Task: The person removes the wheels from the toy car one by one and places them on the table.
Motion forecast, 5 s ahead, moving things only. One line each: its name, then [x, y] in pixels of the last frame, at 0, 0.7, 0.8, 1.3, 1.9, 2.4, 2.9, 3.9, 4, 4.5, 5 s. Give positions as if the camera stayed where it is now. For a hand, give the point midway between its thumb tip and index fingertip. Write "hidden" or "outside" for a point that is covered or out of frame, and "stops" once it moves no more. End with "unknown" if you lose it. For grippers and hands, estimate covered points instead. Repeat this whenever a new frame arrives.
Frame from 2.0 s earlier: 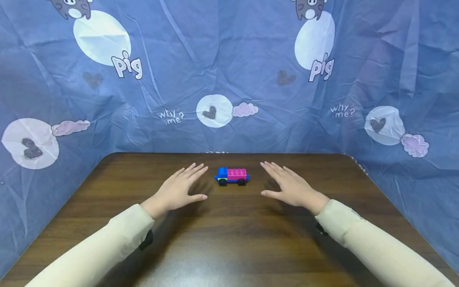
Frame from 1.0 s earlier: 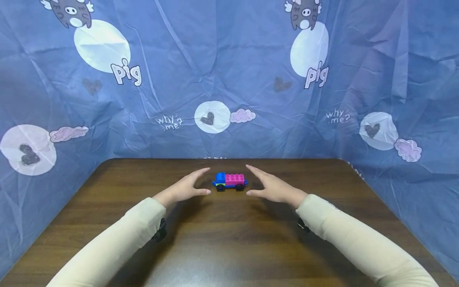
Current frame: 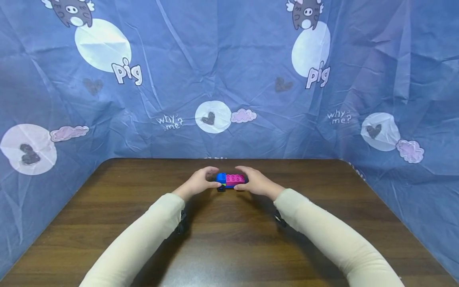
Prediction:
blue and pink toy car: [231, 180] [230, 181] [230, 181] [232, 177] [234, 178] [238, 183] stops
black toy wheel: [222, 189] [222, 189] [222, 189] [223, 185] [224, 185] [224, 182] [228, 179] [229, 184] stops
black toy wheel: hidden hidden hidden [242, 186] [244, 191] [241, 198] [242, 198] [241, 204] stops
left hand: [218, 175] [220, 177] [220, 178] [222, 173] [225, 173] [225, 169] [223, 179] [226, 184] stops

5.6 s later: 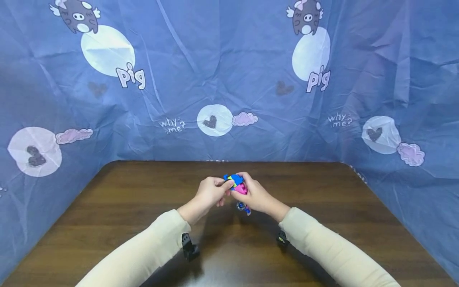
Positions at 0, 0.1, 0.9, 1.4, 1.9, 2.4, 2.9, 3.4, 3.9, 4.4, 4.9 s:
black toy wheel: [230, 183] [230, 183] [228, 178] [226, 178] [222, 178] [218, 177] [211, 176] [205, 180] [201, 182] [199, 186] [199, 186]
black toy wheel: [241, 206] [240, 205] [242, 203] [244, 201] stops
left hand: [229, 186] [229, 185] [227, 179] [224, 181] [219, 178] [217, 175] [208, 174] [203, 176] [199, 179] stops
right hand: [231, 183] [231, 182] [232, 180] [234, 178] [236, 178] stops

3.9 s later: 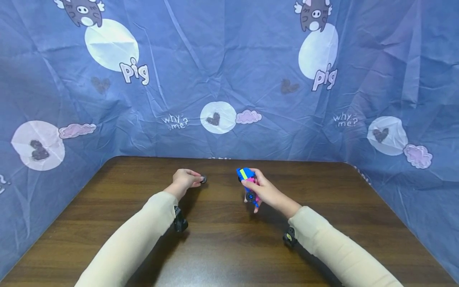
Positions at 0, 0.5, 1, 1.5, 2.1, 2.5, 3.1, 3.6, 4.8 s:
left hand: [201, 177] [200, 180] [200, 180] [198, 180] [212, 186] [241, 200] [246, 204] [248, 207] [244, 203]

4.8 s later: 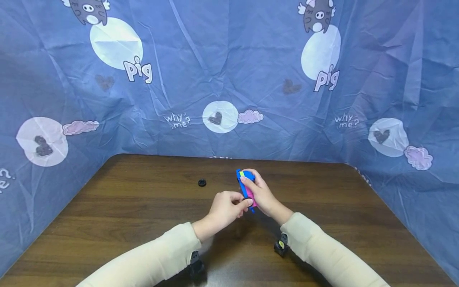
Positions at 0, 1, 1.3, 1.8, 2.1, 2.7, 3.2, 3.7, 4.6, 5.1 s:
blue and pink toy car: [248, 187] [252, 182] [252, 181] [255, 181] [253, 183] [251, 183] [249, 184] [249, 184] [246, 184] [244, 183]
black toy wheel: [249, 203] [240, 189] [233, 188] [211, 181] [198, 175] [189, 176] [189, 179] [190, 182] stops
left hand: [245, 201] [237, 188] [229, 186] [209, 179] [197, 176] [188, 175] [188, 176] [188, 180] [195, 172] [219, 169]
right hand: [239, 173] [244, 167] [244, 166] [246, 166] [246, 171] [245, 172] [241, 177] [242, 177] [238, 176] [236, 175]

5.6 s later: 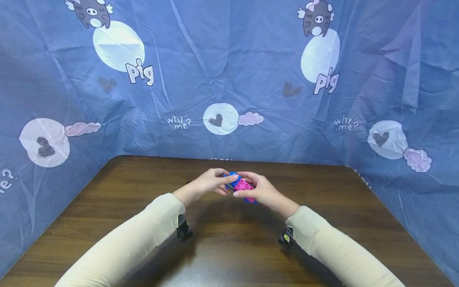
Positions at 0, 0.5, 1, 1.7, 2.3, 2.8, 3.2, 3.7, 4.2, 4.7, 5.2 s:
blue and pink toy car: [242, 187] [239, 185] [241, 180] [244, 175] [252, 178] [247, 186] [243, 192] [242, 192] [242, 193] [246, 192] [249, 193]
black toy wheel: hidden [252, 182] [252, 172] [246, 161] [247, 164] [237, 175] [235, 183] [232, 186] [232, 187] [231, 174] [216, 181]
black toy wheel: hidden [231, 176] [231, 173] [234, 177] [252, 187] [249, 198] [248, 204] [247, 206] [244, 207] [250, 204] [251, 205]
left hand: [232, 176] [230, 179] [230, 178] [235, 183] [236, 183] [236, 178] [232, 183] [230, 187] [230, 188] [230, 176] [212, 180]
right hand: [233, 181] [234, 181] [242, 172] [243, 168] [247, 164] [238, 171] [234, 181] [229, 181] [229, 184] [236, 180] [242, 183]

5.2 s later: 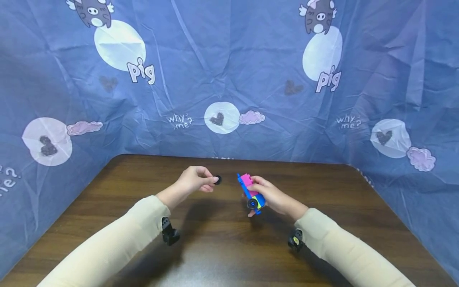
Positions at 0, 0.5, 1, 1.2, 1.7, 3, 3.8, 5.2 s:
blue and pink toy car: [250, 192] [251, 190] [251, 189] [250, 190] [251, 189] [254, 181] [249, 184] [260, 182]
black toy wheel: [217, 180] [190, 175] [179, 183] [176, 183] stops
black toy wheel: [252, 204] [250, 201] [250, 200] [250, 201] [251, 198] [252, 191] [250, 195] [252, 190]
left hand: [213, 179] [188, 173] [179, 179] [176, 180] [173, 180] [235, 189] [247, 197] [249, 190]
right hand: [243, 182] [243, 180] [243, 179] [243, 179] [244, 177] [247, 170] [242, 173] [251, 169]

